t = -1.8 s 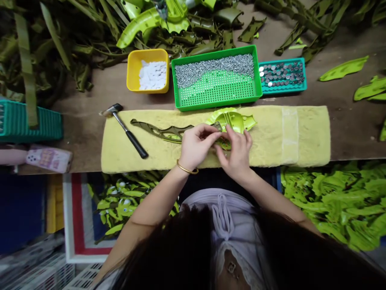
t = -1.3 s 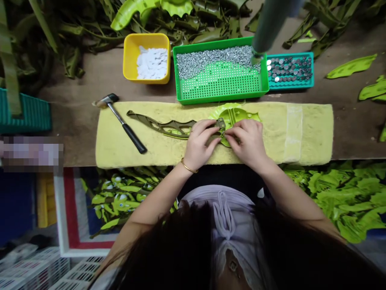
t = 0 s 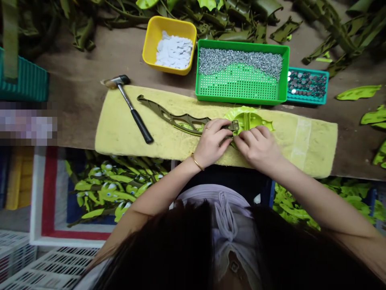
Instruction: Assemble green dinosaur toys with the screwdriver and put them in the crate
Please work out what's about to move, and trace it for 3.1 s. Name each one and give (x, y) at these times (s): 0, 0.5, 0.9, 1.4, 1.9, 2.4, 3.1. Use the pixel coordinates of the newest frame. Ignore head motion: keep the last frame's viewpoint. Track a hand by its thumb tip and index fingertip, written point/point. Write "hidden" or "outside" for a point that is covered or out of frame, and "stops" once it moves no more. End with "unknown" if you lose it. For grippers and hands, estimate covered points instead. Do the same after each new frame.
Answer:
left hand: (231, 137)/(233, 136) (231, 138)/(232, 137) (230, 138)/(232, 137) (233, 148)/(237, 139) (241, 139)/(234, 141) stops
right hand: (239, 142)/(236, 139) (238, 143)/(234, 142) (238, 144)/(236, 144) (247, 153)/(245, 141) (251, 145)/(247, 142) (246, 130)/(242, 122) (245, 148)/(244, 145)

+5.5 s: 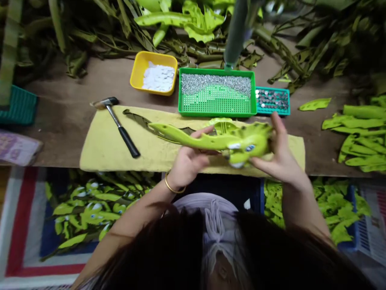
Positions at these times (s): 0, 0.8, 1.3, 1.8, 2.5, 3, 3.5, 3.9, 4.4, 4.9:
olive openwork spine frame: (166, 131) (166, 131) (164, 124) (141, 133) (145, 141) (147, 136) (149, 132) (167, 131) (162, 142) (163, 135)
lime dinosaur head shell with blue eye: (244, 145) (218, 136) (218, 135) (212, 138) (218, 139) (229, 134) (237, 138) (229, 140) (230, 141) (228, 146)
olive openwork spine frame: hidden hidden hidden hidden hidden hidden hidden hidden outside (373, 114)
left hand: (205, 157)/(208, 130) (174, 152)/(172, 150) (176, 132)/(173, 136) (178, 148)/(169, 132) (197, 144)/(198, 133) (197, 146)/(203, 133) (170, 147)/(188, 141) (214, 147)/(222, 125) (228, 152)/(229, 133) (233, 156)/(228, 139)
right hand: (254, 158)/(280, 117) (229, 146)/(225, 124) (227, 148)/(229, 128) (241, 129)/(244, 141) (234, 153)/(232, 135) (214, 141)/(210, 129) (283, 142)/(286, 129) (294, 77)/(301, 68) outside (264, 137)/(261, 132)

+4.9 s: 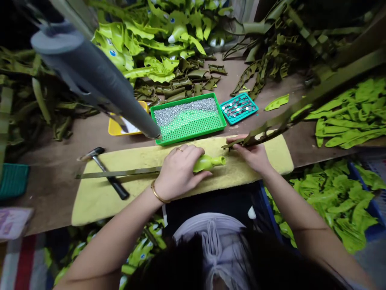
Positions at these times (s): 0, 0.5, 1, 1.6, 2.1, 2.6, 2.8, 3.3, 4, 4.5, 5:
olive openwork spine frame: (139, 172) (139, 172) (142, 164) (142, 163) (131, 167) (130, 166) (124, 170) (125, 169) (122, 168) (137, 169) (144, 162)
lime dinosaur head shell with blue eye: (204, 164) (201, 161) (204, 157) (202, 153) (201, 153) (202, 150) (201, 146) (197, 152) (195, 152) (202, 160) (184, 143)
olive openwork spine frame: (308, 105) (290, 135) (286, 112) (287, 126) (287, 109) (281, 109) (267, 92) (262, 92) (265, 90) (286, 120) (267, 100)
short olive handle cover: hidden hidden hidden hidden (209, 67) (242, 66) (313, 103) (227, 143) (224, 139) (227, 155) (220, 142)
left hand: (211, 171)/(202, 157) (211, 171)/(201, 153) (211, 168)/(202, 151) (212, 164)/(205, 145) (203, 161)/(202, 150) (204, 160)/(205, 147) (207, 153)/(207, 140) (212, 152)/(210, 137) (213, 151)/(210, 135) (222, 174)/(209, 152) (233, 150)/(222, 148)
right hand: (233, 146)/(232, 141) (224, 155)/(218, 149) (227, 149)/(222, 149) (219, 161)/(219, 149) (207, 72)/(211, 74) (233, 64)/(233, 66) (306, 99)/(303, 90) (221, 148)/(225, 137) (216, 146)/(231, 133) (208, 158)/(212, 154) (260, 122)/(258, 127)

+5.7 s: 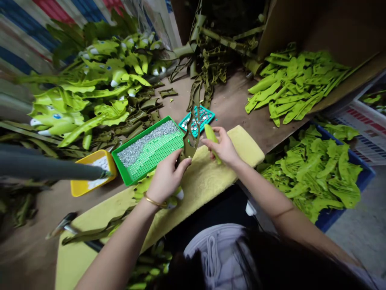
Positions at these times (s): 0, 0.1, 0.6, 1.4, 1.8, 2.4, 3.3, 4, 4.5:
olive openwork spine frame: (112, 226) (111, 226) (117, 227) (109, 229) (112, 221) (106, 222) (102, 229) (99, 228) (98, 225)
lime dinosaur head shell with blue eye: (148, 188) (149, 188) (154, 190) (149, 193) (154, 191) (151, 202) (158, 209) (144, 201) (150, 209)
olive openwork spine frame: (195, 121) (196, 120) (204, 123) (201, 120) (207, 120) (206, 142) (205, 145) (203, 137) (204, 141)
short olive handle cover: hidden hidden hidden (187, 161) (190, 164) (187, 173) (183, 187) hidden hidden
small lime tail shell: (212, 141) (216, 139) (203, 140) (200, 140) (205, 140) (203, 155) hidden hidden hidden
small lime tail shell: hidden hidden hidden hidden hidden (255, 102) (200, 170) (197, 158) (195, 167)
left hand: (192, 156)/(187, 150) (193, 158)/(187, 148) (197, 163)/(193, 142) (194, 164)/(191, 143) (199, 166)/(193, 149) (198, 175)/(195, 170) (191, 162)/(196, 173) (195, 176)/(192, 170) (200, 177)/(194, 169)
right hand: (202, 135)/(209, 129) (207, 134)/(210, 131) (209, 132)/(196, 132) (203, 140)/(195, 137) (196, 159)/(197, 154) (255, 107)/(255, 101) (201, 178)/(194, 167) (196, 162)/(198, 163) (202, 149)/(212, 157)

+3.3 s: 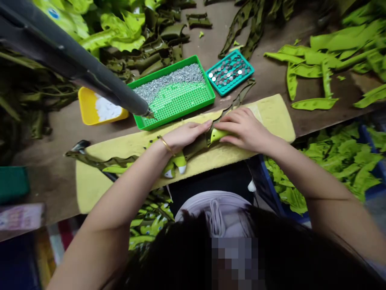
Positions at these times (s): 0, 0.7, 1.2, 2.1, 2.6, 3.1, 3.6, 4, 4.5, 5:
olive openwork spine frame: (112, 162) (108, 160) (107, 156) (101, 156) (94, 154) (66, 160) (53, 159) stops
lime dinosaur head shell with blue eye: (169, 160) (156, 148) (163, 156) (164, 161) (140, 143) (134, 160) (116, 157) stops
olive openwork spine frame: (234, 106) (237, 94) (236, 99) (233, 92) (226, 94) (206, 127) (190, 125) stops
short olive handle cover: (195, 147) hidden hidden (188, 145) (184, 149) (180, 151) (169, 148) (159, 145) stops
small lime tail shell: (221, 133) (224, 118) (217, 128) (215, 118) (211, 119) (204, 140) (188, 137) stops
gray electric screwdriver: (72, 60) (72, 60) (72, 60) (72, 60) (72, 60) (111, 32) (122, 39) (117, 41) (169, 101) (157, 97)
left hand: (214, 121)/(212, 137) (214, 138)/(210, 132) (219, 140)/(212, 131) (209, 125)/(203, 129) (201, 133)/(198, 128) (190, 155)/(188, 141) (171, 151)/(173, 140) (172, 151)/(173, 140) (172, 150)/(169, 142) (172, 150)/(170, 142)
right hand: (218, 142)/(212, 129) (222, 121)/(218, 126) (235, 106)/(238, 123) (195, 138)/(199, 145) (191, 139)/(204, 150) outside (101, 58)/(122, 50) (101, 59)/(123, 57) (184, 99)/(184, 83) (158, 108)/(159, 91)

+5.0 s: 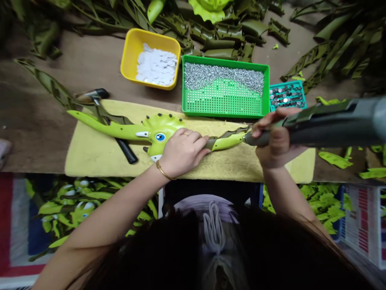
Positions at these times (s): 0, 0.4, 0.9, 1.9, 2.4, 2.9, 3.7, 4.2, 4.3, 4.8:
gray electric screwdriver: (320, 127) (272, 35) (268, 33) (296, 144) (259, 28) (250, 33) (290, 100) (272, 28) (271, 27) (253, 117)
left hand: (209, 148)/(207, 139) (210, 147)/(209, 137) (210, 147)/(209, 136) (210, 146)/(206, 138) (211, 145)/(208, 137) (211, 147)/(208, 137) (212, 146)/(207, 138) (152, 146)/(145, 139) (144, 147)/(134, 141) (161, 146)/(150, 144)
right hand: (281, 126)/(286, 109) (232, 25)/(240, 32) (231, 37)/(231, 39) (237, 156)/(246, 133) (213, 39)/(214, 29) (210, 42)/(214, 37) (229, 127)/(237, 98) (219, 45)/(217, 41) (221, 44)/(220, 35) (230, 151)/(213, 92)

